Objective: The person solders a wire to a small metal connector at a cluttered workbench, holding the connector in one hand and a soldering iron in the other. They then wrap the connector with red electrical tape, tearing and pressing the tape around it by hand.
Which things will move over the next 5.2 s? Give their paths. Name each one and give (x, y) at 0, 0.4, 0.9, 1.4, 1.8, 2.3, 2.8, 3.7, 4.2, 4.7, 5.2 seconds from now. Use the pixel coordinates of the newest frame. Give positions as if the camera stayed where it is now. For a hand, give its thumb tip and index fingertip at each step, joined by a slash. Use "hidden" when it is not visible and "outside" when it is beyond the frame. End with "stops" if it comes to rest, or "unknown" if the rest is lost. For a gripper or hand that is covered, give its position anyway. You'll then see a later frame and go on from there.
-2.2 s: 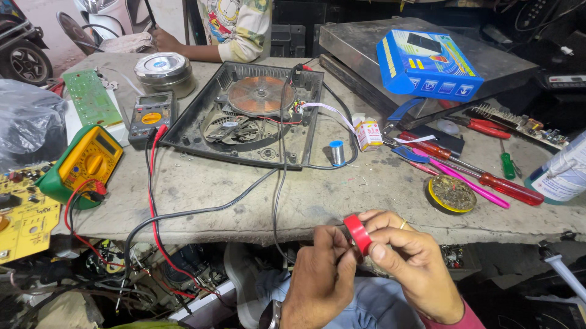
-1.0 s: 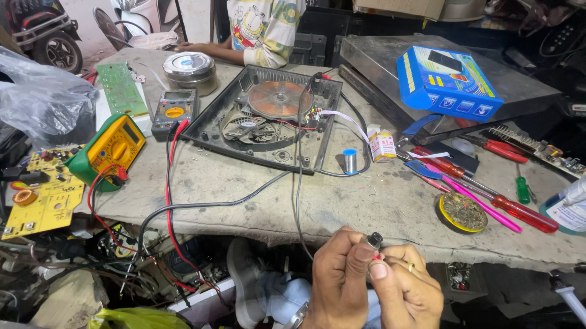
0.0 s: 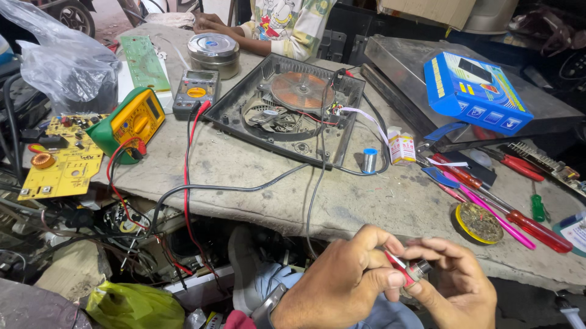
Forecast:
red electrical tape roll: hidden (389, 246) (383, 237) (384, 238) (371, 232) (387, 246) (361, 229) (371, 260) (386, 274) (368, 263) (352, 253)
small metal connector with black cable: (419, 269) (409, 250) (407, 264) (404, 268) (390, 266) (381, 258) (373, 251) (368, 231) (368, 230) (380, 267) (382, 272)
left hand: (397, 275)/(393, 278) (403, 286)/(394, 255) (387, 272)/(391, 246) (385, 276)/(375, 217) (382, 256)/(381, 246) (375, 269)/(385, 235) (352, 252)/(361, 224) (361, 259)/(360, 242) (367, 245)/(361, 247) (378, 274)/(370, 265) (335, 294)/(368, 248)
right hand: (409, 282)/(424, 244) (402, 263)/(418, 230) (396, 273)/(407, 252) (395, 274)/(404, 257) (380, 274)/(391, 256) (385, 267)/(379, 251) (375, 255)/(367, 242) (369, 279)/(372, 271) (362, 252)/(369, 274) (366, 282)/(366, 295) (357, 283)/(353, 252)

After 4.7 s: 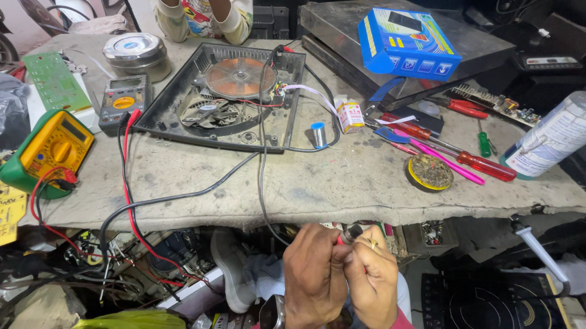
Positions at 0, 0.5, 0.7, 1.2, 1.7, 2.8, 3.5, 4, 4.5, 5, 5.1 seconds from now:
red electrical tape roll: (341, 232) (325, 227) (320, 224) (338, 253) (343, 246) hidden (339, 163) (353, 165) (344, 152) stops
small metal connector with black cable: (352, 234) (358, 237) (360, 251) (331, 216) (336, 210) (361, 203) (345, 152) (353, 139) (355, 150) (357, 155) (357, 156)
left hand: (348, 241)/(339, 234) (317, 269)/(338, 219) (328, 266)/(330, 217) (319, 241)/(326, 210) (332, 229)/(337, 216) (333, 219)/(339, 174) (319, 169)/(309, 150) (336, 152)/(344, 149) (341, 156)/(332, 157) (342, 175)/(334, 172) (342, 177)/(335, 174)
right hand: (344, 251)/(347, 262) (338, 253)/(329, 225) (358, 276)/(323, 223) (327, 288)/(344, 262) (338, 264)/(344, 251) (346, 214)/(338, 219) (359, 206)/(334, 180) (347, 179)/(351, 170) (344, 170)/(349, 167) (369, 154)/(338, 153) (356, 158)/(335, 155)

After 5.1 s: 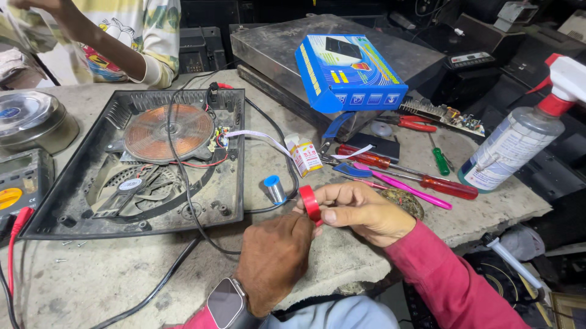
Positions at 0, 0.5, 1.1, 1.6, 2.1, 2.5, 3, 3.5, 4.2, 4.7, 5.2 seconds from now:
red electrical tape roll: (310, 203) (324, 232) (316, 224) (314, 219) (313, 214) (303, 214) (319, 225) (315, 234) (315, 243) (315, 250) (326, 253)
small metal connector with black cable: (325, 206) (327, 210) (316, 199) (316, 200) (331, 225) (326, 215) (321, 203) (314, 214) (310, 213) (327, 227) (331, 230)
left hand: (314, 231)/(305, 230) (304, 219)/(300, 203) (302, 220)/(296, 217) (310, 224)/(299, 230) (315, 239)/(311, 244) (303, 230)/(305, 232) (304, 219)/(307, 215) (304, 221)/(307, 214) (295, 213)/(297, 213) (311, 227)/(311, 227) (315, 230)/(315, 231)
right hand: (325, 212)/(302, 206) (321, 246)/(337, 244) (316, 241)/(314, 230) (318, 225)/(313, 229) (339, 199)/(309, 207) (315, 234)/(310, 229) (328, 240)/(321, 230) (318, 242)/(318, 245) (299, 226)/(311, 218) (324, 238)/(322, 219) (338, 237)/(333, 221)

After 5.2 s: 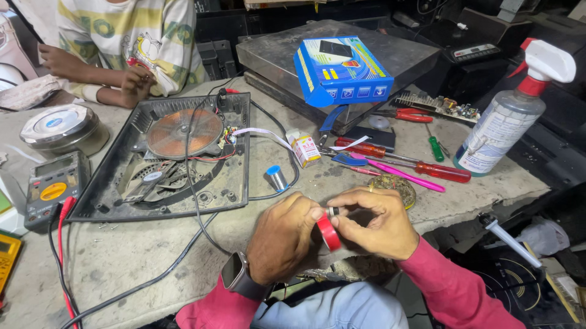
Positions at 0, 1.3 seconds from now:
left hand: (317, 211)/(317, 213) (325, 242)/(326, 225)
right hand: (339, 220)/(334, 205) (324, 237)/(331, 236)

